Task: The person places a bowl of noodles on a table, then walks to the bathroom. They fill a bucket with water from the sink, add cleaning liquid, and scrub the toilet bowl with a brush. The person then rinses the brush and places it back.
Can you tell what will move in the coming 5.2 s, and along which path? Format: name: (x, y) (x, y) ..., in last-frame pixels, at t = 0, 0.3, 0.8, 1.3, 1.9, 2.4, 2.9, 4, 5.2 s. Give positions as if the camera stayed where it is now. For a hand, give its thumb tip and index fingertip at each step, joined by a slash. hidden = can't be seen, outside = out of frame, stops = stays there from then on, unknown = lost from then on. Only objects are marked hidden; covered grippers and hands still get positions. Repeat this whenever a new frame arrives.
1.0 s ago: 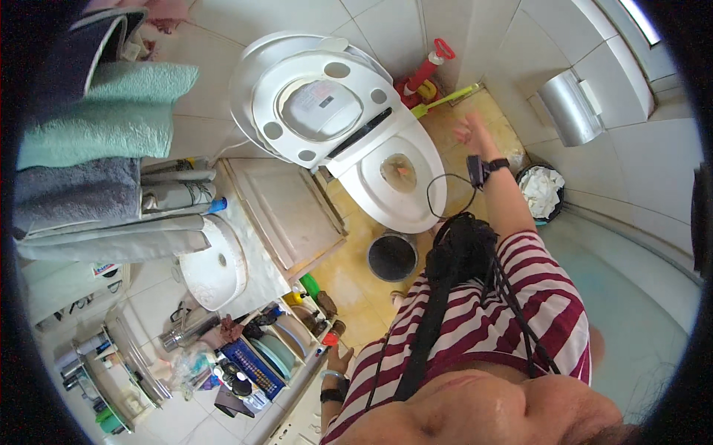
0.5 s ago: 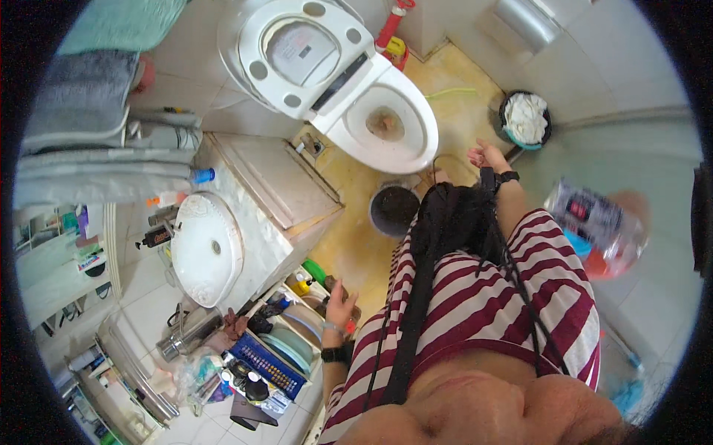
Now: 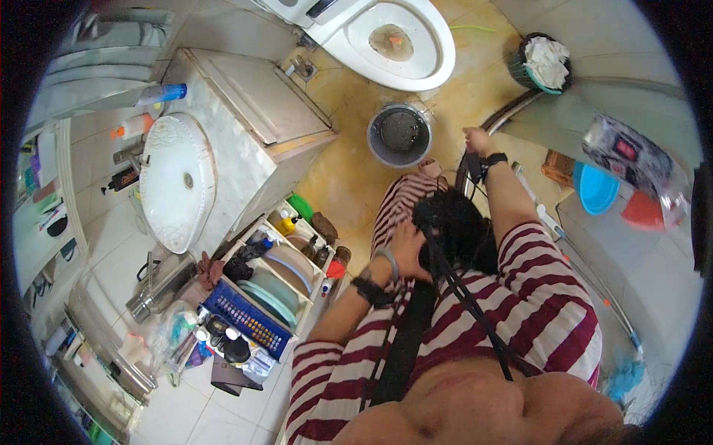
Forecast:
grey plastic bucket: (400, 135) (400, 135) (374, 130) (364, 118) (432, 75) (406, 71) (439, 58) (472, 69) (472, 60)
light teal plastic basin: (271, 295) (271, 295) (271, 295) (271, 295) (271, 295) (271, 295) (272, 290) (276, 284) (172, 224)
left hand: (429, 275)/(430, 230) (425, 282)/(419, 244) (424, 288)/(413, 252) (412, 280)/(401, 249) (330, 277)/(330, 276) (342, 301)/(338, 297) (300, 300)/(302, 302) (298, 301)/(298, 294) (182, 257)/(188, 254)
right hand: (462, 129)/(463, 132) (430, 151)/(432, 155) (399, 142)/(400, 140) (414, 107)/(415, 115) (437, 38)/(443, 41) (395, 33)/(403, 27) (445, 29)/(445, 35) (557, 84)/(521, 73) (555, 72)/(520, 72)

